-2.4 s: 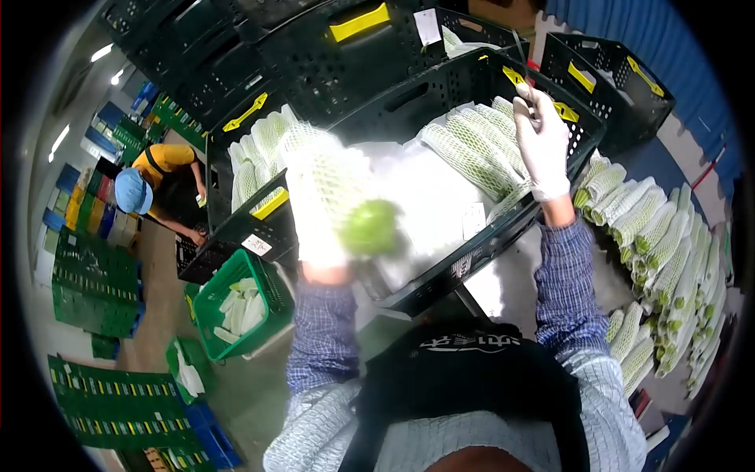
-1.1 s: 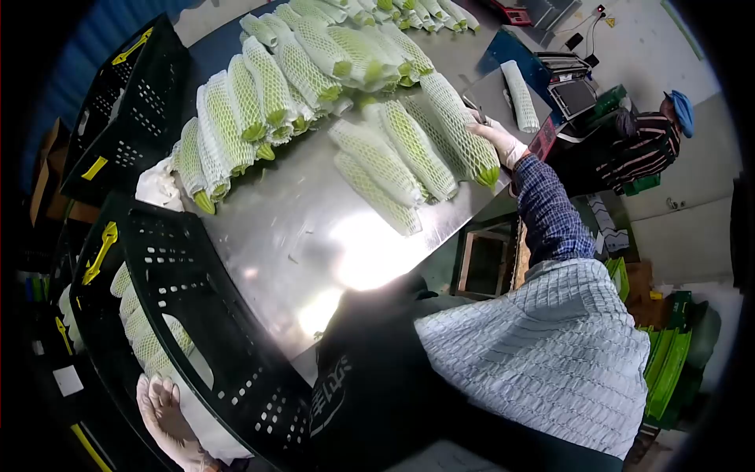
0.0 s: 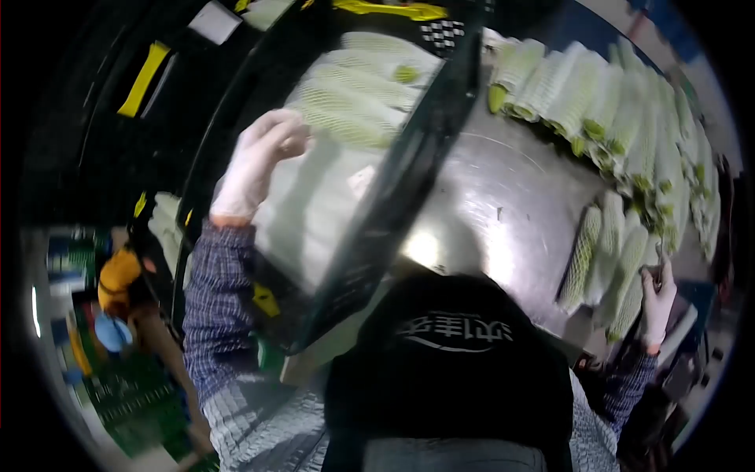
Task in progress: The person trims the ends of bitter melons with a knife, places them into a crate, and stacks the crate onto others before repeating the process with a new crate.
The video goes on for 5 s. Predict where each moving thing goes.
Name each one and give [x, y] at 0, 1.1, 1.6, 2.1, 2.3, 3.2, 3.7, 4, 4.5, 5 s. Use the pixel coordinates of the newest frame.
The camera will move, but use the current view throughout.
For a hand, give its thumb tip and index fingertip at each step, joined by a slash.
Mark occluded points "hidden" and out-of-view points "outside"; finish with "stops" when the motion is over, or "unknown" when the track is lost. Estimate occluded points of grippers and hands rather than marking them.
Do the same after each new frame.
curved knife: [658, 267] [553, 196] [427, 36] [181, 244] [216, 336] [247, 393] [247, 393] [259, 417] [248, 73] [297, 15]
green melon in white foam net: [342, 125] [318, 129] [227, 150] [236, 155] [224, 160] [222, 207] [213, 209] [171, 263] [227, 359] hidden
left hand: [291, 122]/[301, 119] [306, 147]/[297, 115] [217, 253]/[192, 157] [259, 253]/[228, 195] [240, 248]/[229, 204] [212, 248]/[228, 211] [200, 260]/[220, 224] [141, 321]/[146, 265] [221, 364]/[212, 366] [168, 284]/[159, 266]
right hand: [643, 274]/[654, 246] [548, 222]/[543, 195] [318, 112]/[270, 11] [196, 219]/[115, 187] [226, 291]/[159, 283] [246, 336]/[208, 340] [242, 337]/[210, 339] [221, 347]/[165, 344] [232, 127]/[213, 105] [273, 50]/[270, 51]

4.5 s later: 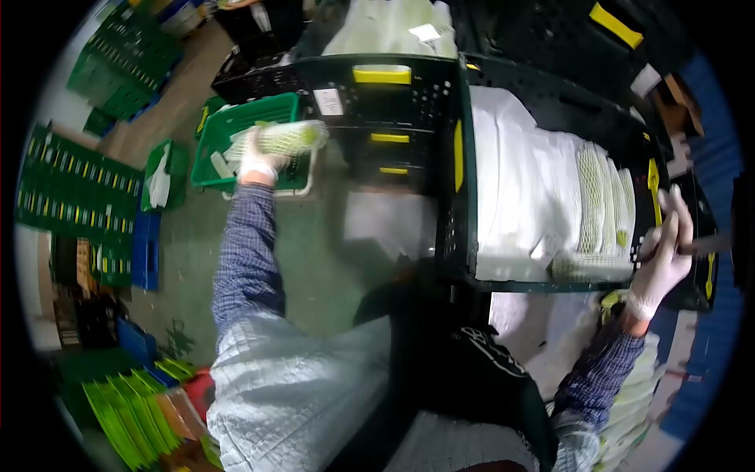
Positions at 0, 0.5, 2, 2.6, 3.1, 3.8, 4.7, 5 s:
curved knife: [701, 245] [687, 204] [704, 247] [594, 261] [569, 256] [540, 240] [560, 256] [655, 291]
green melon in white foam net: [589, 201] [589, 201] [648, 154] [603, 128] [622, 135] [560, 114] [563, 116] [314, 106]
left hand: [275, 137]/[260, 125] [496, 86]/[502, 69] [633, 208]/[639, 163] [577, 189]/[601, 169] [625, 194]/[621, 152] [599, 128]/[599, 63] [614, 113]/[583, 29] [303, 95]/[333, 75]
right hand: [672, 211]/[675, 187] [670, 187]/[666, 179] [691, 224]/[711, 216] [635, 229]/[654, 215] [607, 229]/[623, 210] [581, 217]/[582, 201] [582, 228]/[591, 210] [637, 235]/[651, 214]

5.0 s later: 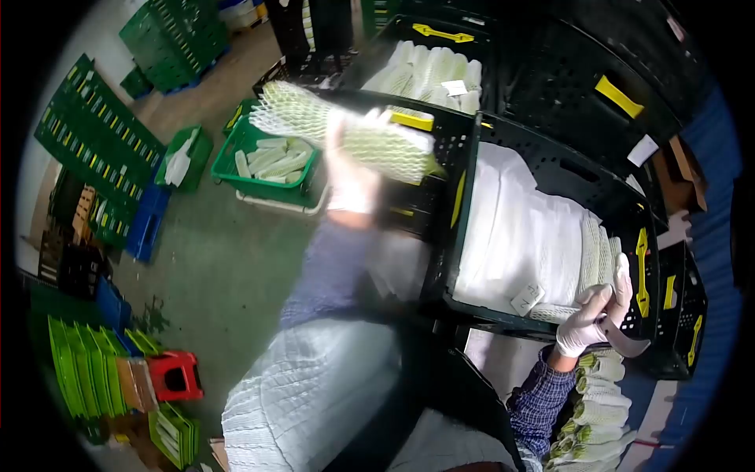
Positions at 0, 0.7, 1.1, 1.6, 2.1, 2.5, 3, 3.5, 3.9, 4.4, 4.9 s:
curved knife: [618, 337] [643, 314] [644, 314] [651, 318] [651, 371] [642, 383] [638, 398] [653, 348] [615, 293] [558, 246] [640, 298]
green melon in white foam net: [590, 254] [590, 254] [590, 254] [590, 254] [590, 254] [593, 268] [578, 265] [627, 240] [626, 235] [610, 212] [591, 194]
left hand: [339, 120]/[366, 109] [408, 85]/[415, 108] [511, 422]/[522, 381] [502, 425]/[510, 400] [618, 316]/[606, 308] [588, 270]/[600, 266] [579, 261]/[596, 250] [617, 273]/[636, 237] [609, 296]/[627, 244] [588, 257]/[599, 246] [588, 225]/[602, 212]
right hand: [605, 286]/[620, 267] [626, 272]/[627, 259] [628, 278]/[625, 266] [628, 287]/[623, 273] [644, 334]/[644, 319] [635, 349]/[635, 337] [634, 365]/[636, 355] [656, 320]/[675, 309] [631, 289]/[671, 271] [575, 278]/[610, 230] [634, 273]/[666, 247]

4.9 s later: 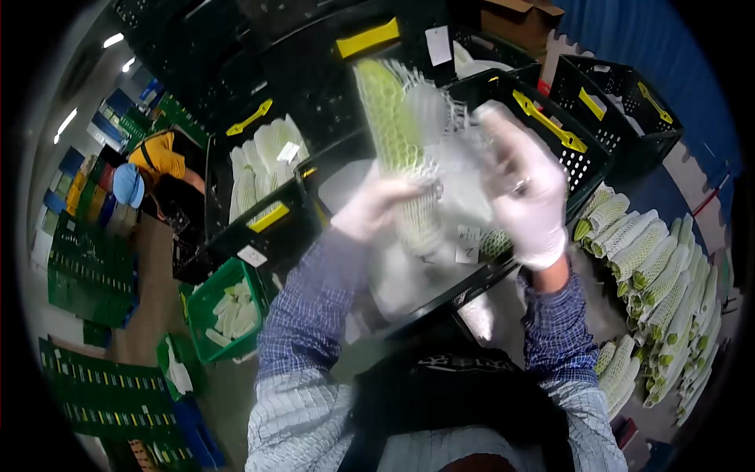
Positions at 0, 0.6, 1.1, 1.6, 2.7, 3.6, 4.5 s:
curved knife: [514, 184] [432, 207] [510, 138] [567, 174] [617, 413] [543, 353] [530, 365]
green melon in white foam net: [401, 147] [382, 167] [363, 190] [502, 178] [619, 397] [623, 409] [623, 409]
left hand: [414, 179]/[424, 149] [355, 146]/[389, 140] [353, 167]/[368, 161] [412, 194]/[457, 168] [466, 200]/[471, 200] [585, 233]/[606, 220] [571, 231]/[587, 220]
right hand: [487, 170]/[486, 116] [467, 197]/[453, 150] [500, 158]/[497, 129] [515, 231]/[497, 174] [616, 406]/[629, 405] [531, 368]/[531, 365] [526, 377]/[531, 377]

